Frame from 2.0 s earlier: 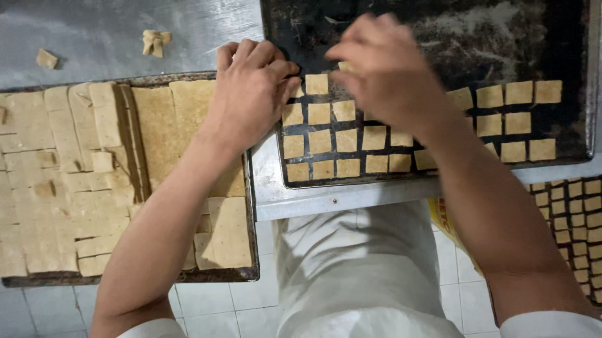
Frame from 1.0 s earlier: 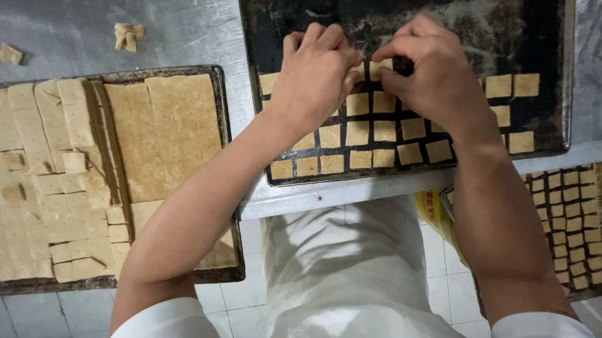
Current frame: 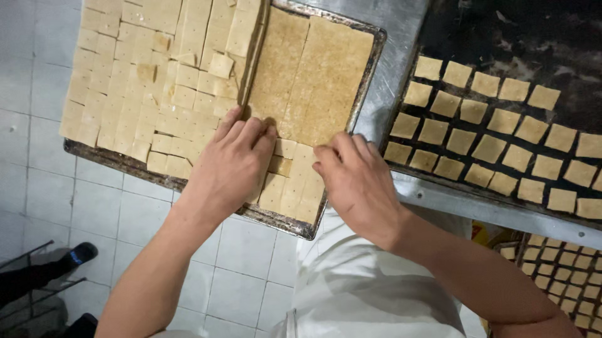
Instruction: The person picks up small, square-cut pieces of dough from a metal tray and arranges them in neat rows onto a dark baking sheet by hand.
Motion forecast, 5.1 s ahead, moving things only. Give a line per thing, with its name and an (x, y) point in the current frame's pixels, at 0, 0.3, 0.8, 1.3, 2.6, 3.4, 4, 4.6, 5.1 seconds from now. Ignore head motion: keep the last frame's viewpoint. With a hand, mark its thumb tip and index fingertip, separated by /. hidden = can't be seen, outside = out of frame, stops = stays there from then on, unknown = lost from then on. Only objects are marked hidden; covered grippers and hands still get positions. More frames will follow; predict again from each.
square dough piece: (309, 156) (304, 157) (305, 154) (300, 155) outside outside outside outside outside
square dough piece: (263, 146) (262, 147) (266, 146) (265, 148) outside outside outside outside outside
left hand: (266, 150)/(270, 128) (268, 149)/(268, 138) (270, 148)/(270, 133) (266, 147)/(269, 137) outside outside outside outside outside
right hand: (314, 170)/(315, 151) (310, 166)/(308, 146) (302, 162)/(301, 149) (300, 162)/(301, 156) outside outside outside outside outside

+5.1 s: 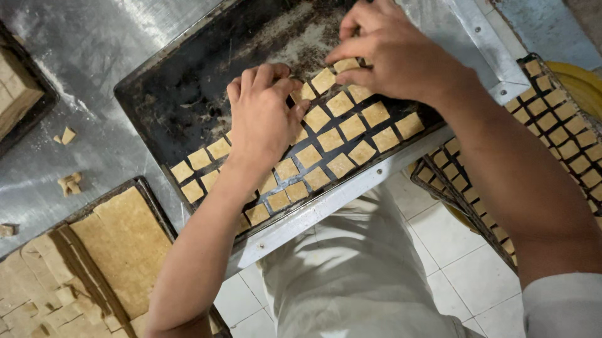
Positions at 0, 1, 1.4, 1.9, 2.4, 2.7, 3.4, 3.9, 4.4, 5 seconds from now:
square dough piece: (346, 66) (372, 59) (371, 50) stops
square dough piece: (304, 92) (348, 72) hidden hidden hidden hidden (346, 64) stops
square dough piece: hidden hidden hidden (140, 327) (145, 315) (152, 310) (406, 82) (434, 98) (436, 105) (438, 113)
square dough piece: hidden hidden hidden hidden (132, 325) (136, 314) (188, 223) (355, 144) (441, 107) (419, 89)
left hand: (304, 106)/(297, 87) (345, 88)/(339, 66) (229, 192)/(204, 155) outside/(99, 320) (111, 336)/(109, 324) (113, 331)/(110, 324) (166, 239)/(166, 229) (357, 152)/(357, 144) (421, 109)/(427, 98) (403, 99)/(411, 73)
right hand: (339, 84)/(337, 63) (376, 67)/(368, 43) (358, 114)/(355, 100) (168, 315)/(151, 304) (148, 322)/(142, 308) (145, 314)/(143, 307) (411, 88)/(414, 83) (441, 112)/(438, 99) (444, 119)/(445, 86) (453, 89)/(433, 84)

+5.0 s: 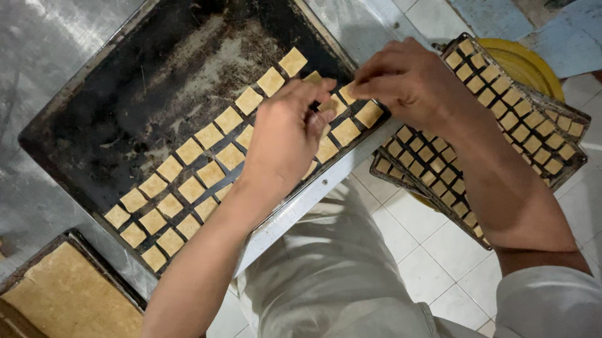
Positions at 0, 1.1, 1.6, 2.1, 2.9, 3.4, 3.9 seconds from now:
square dough piece: (349, 93) (334, 72) (323, 88) stops
square dough piece: hidden hidden hidden outside outside outside (220, 53)
left hand: (327, 114)/(329, 88) (308, 100)/(300, 88) (306, 154)/(305, 127) outside outside outside unknown
right hand: (376, 93)/(355, 93) (340, 74)/(337, 58) (373, 134)/(371, 116) unknown

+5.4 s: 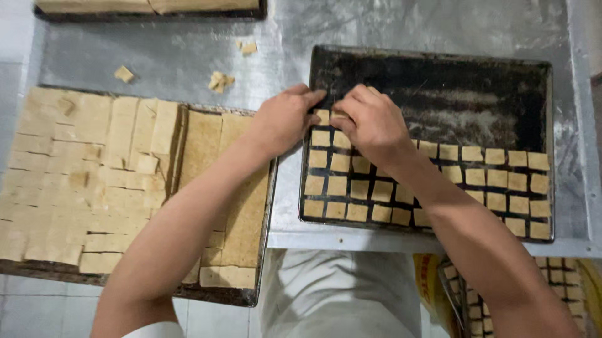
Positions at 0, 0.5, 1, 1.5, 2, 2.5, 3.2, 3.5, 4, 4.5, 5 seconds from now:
square dough piece: hidden hidden (173, 245) (160, 255) (133, 239) (126, 253) (258, 141) (392, 90) (380, 115) (386, 117) (375, 114)
square dough piece: hidden hidden (201, 270) (201, 270) (201, 270) (191, 252) (290, 167) (406, 89) (400, 113) (408, 119) (413, 118)
left hand: (317, 119)/(321, 97) (314, 113)/(321, 98) (162, 242)/(177, 219) (158, 259)/(163, 244) (117, 251)/(113, 246) (106, 260)/(103, 248) (246, 150)/(243, 142) (380, 95)/(382, 89) (374, 114)/(377, 100) (384, 120)/(385, 99) (404, 129)/(407, 105)
right hand: (338, 117)/(343, 109) (336, 115)/(338, 102) (259, 230)/(251, 219) (209, 246)/(206, 233) (196, 249)/(197, 241) (170, 287)/(168, 275) (300, 179)/(299, 175) (416, 102)/(422, 101) (389, 121)/(391, 104) (412, 125)/(416, 104) (416, 131)/(418, 112)

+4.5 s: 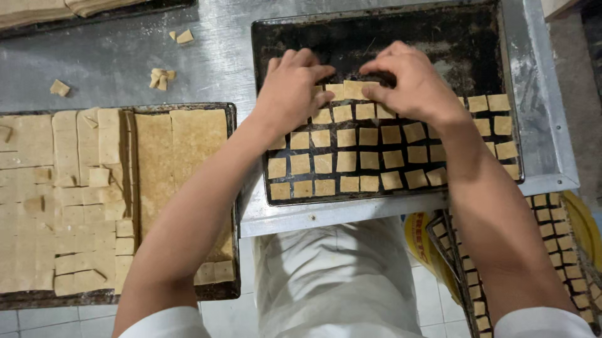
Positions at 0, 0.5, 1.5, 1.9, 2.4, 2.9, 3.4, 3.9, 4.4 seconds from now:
square dough piece: (335, 92) (324, 90) (303, 87) stops
square dough piece: (362, 90) (367, 89) (373, 83) stops
square dough piece: hidden hidden hidden (149, 305) (154, 299) (178, 183) (413, 53) (404, 67) hidden
square dough piece: (220, 271) (220, 271) (220, 271) (220, 271) (194, 286) (230, 202) (428, 45) (436, 68) (434, 69)
left hand: (331, 95)/(328, 74) (353, 101)/(352, 75) (243, 170)/(233, 133) (142, 296)/(146, 278) (159, 296)/(160, 282) (166, 190)/(164, 175) (412, 62)/(408, 53) (407, 81)/(404, 57) (412, 86)/(413, 60)
right hand: (359, 95)/(361, 73) (365, 100)/(364, 80) (323, 147)/(326, 134) (203, 289)/(195, 274) (188, 296)/(183, 285) (220, 222)/(223, 212) (436, 55)/(445, 44) (428, 81)/(430, 52) (437, 78)/(436, 55)

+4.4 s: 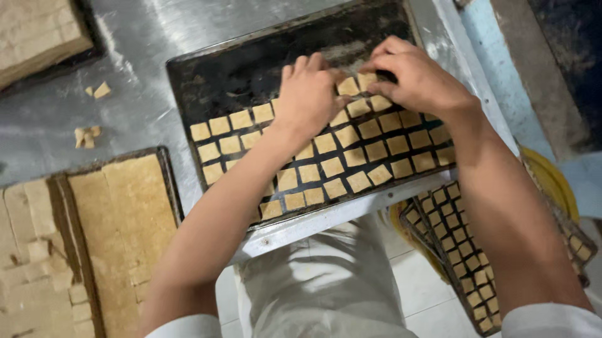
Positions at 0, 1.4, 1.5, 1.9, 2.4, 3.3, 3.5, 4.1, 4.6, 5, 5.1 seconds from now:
square dough piece: (368, 81) (393, 73) stops
square dough piece: hidden (75, 195) (75, 195) (79, 195) (81, 194) (84, 153) (135, 123) (211, 102) (218, 102) (248, 90) (248, 90)
square dough piece: hidden (99, 190) (99, 190) (102, 188) (90, 189) (118, 146) (178, 98) (237, 83) (244, 86) (272, 82) (272, 83)
left hand: (347, 102)/(341, 78) (66, 199)/(66, 189) (67, 200)/(67, 190) (75, 198)/(80, 184) (81, 199)/(80, 182) (80, 158)/(71, 157) (126, 124)/(119, 121) (207, 112)/(197, 96) (214, 105)/(207, 81) (246, 100)/(243, 78) (249, 98)/(244, 77)
right hand: (369, 90)/(363, 69) (104, 190)/(116, 178) (103, 192)/(114, 176) (97, 192)/(98, 175) (101, 193)/(97, 178) (121, 145)/(129, 147) (178, 97)/(184, 96) (227, 103)/(224, 81) (238, 99)/(234, 73) (268, 95)/(259, 73) (269, 93)/(260, 71)

